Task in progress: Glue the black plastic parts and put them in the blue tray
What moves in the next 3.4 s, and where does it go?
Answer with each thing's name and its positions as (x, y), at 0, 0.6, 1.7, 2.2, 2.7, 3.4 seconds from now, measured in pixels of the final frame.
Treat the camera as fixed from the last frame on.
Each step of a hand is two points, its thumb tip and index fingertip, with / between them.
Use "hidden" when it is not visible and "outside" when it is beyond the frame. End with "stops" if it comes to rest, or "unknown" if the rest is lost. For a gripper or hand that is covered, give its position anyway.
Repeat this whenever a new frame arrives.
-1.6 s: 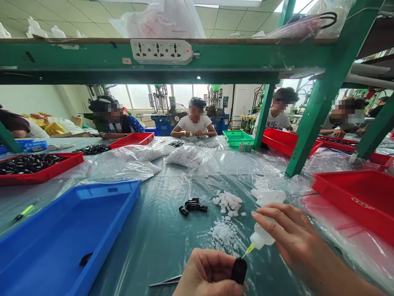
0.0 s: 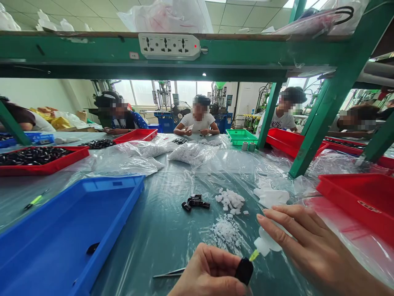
small translucent glue bottle with yellow nozzle: (268, 240) (270, 242) (271, 241) (275, 243) (272, 247) (271, 243)
black plastic part: (244, 271) (247, 276) (247, 277) (253, 281) stops
left hand: (253, 293)/(255, 287) outside/(257, 290) outside/(251, 280) (248, 280)/(244, 254) outside/(245, 262) outside/(245, 259)
right hand: (282, 237)/(259, 223) (284, 236)/(259, 224) (288, 237)/(259, 225) (292, 242)/(266, 226) (289, 248)/(263, 230) (282, 237)/(259, 227)

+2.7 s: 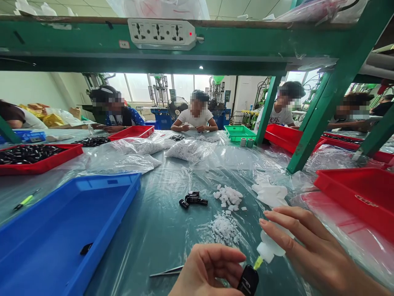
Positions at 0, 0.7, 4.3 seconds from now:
small translucent glue bottle with yellow nozzle: (271, 244) (269, 240) (260, 231)
black plastic part: (248, 281) (249, 280) (210, 248)
left hand: outside/(243, 259) outside/(243, 257) (213, 259)/(215, 244)
right hand: (288, 244)/(262, 227) (281, 234)/(258, 224) (249, 276)/(242, 274)

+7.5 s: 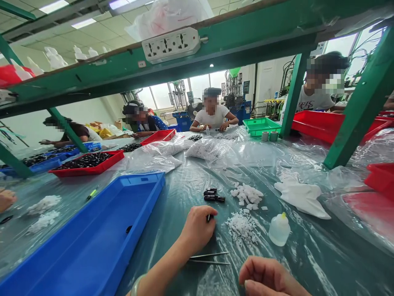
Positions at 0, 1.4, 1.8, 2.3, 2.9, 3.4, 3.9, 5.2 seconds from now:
small translucent glue bottle with yellow nozzle: (280, 230) (280, 230) (278, 227) (278, 235) (279, 238) (279, 243) (278, 243) (281, 253)
black plastic part: (210, 217) (233, 233) (233, 233) (245, 252) (248, 255) (249, 258) (247, 258) (254, 276)
left hand: (214, 219)/(220, 218) (244, 245)/(235, 235) (246, 244)/(235, 234) (254, 270)/(246, 251) (254, 273)/(248, 254) (256, 277)/(252, 261) (256, 279)/(253, 261) outside/(264, 284)
right hand: (244, 281)/(243, 287) (279, 245)/(277, 239) (267, 234)/(265, 219) (293, 233)/(265, 214) (298, 231)/(265, 217) (293, 231)/(265, 221) (300, 233)/(268, 221) (288, 239)/(266, 235)

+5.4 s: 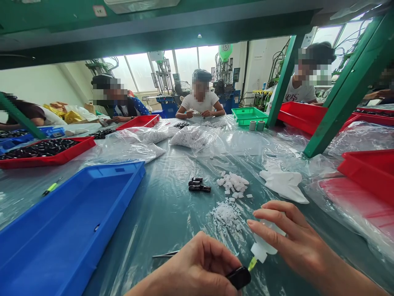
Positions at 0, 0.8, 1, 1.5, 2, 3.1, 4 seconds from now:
small translucent glue bottle with yellow nozzle: (264, 242) (263, 236) (264, 236) (264, 237) (263, 244) (264, 220) (261, 219)
black plastic part: (239, 278) (235, 265) (235, 264) (235, 267) (239, 279) (169, 224) (222, 279)
left hand: outside/(247, 276) (238, 284)/(237, 242) (238, 285)/(236, 241) (239, 290)/(235, 243) outside/(242, 256) (179, 233)/(173, 220) (225, 294)/(225, 280)
right hand: (274, 232)/(251, 227) (279, 221)/(252, 216) (282, 222)/(252, 216) (281, 221)/(253, 221) (270, 227)/(252, 230) (251, 222)/(251, 205) (235, 259)/(240, 272)

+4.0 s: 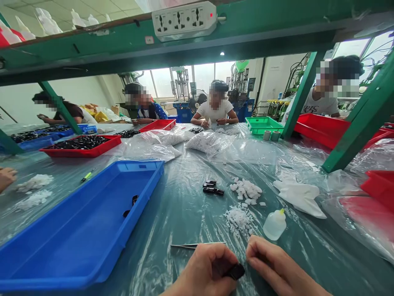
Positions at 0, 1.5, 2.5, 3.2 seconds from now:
black plastic part: (235, 272) (243, 276) stops
left hand: (238, 285)/(238, 274) outside/(256, 280) (248, 295)/(254, 274) outside/(250, 278)

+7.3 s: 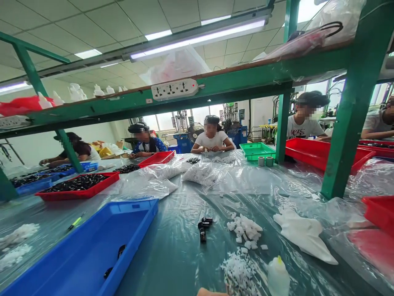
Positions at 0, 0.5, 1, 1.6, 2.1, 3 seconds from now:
small translucent glue bottle with yellow nozzle: (278, 278) (278, 278) (278, 278) (287, 283) (288, 294) outside
black plastic part: hidden hidden (227, 281) outside outside outside

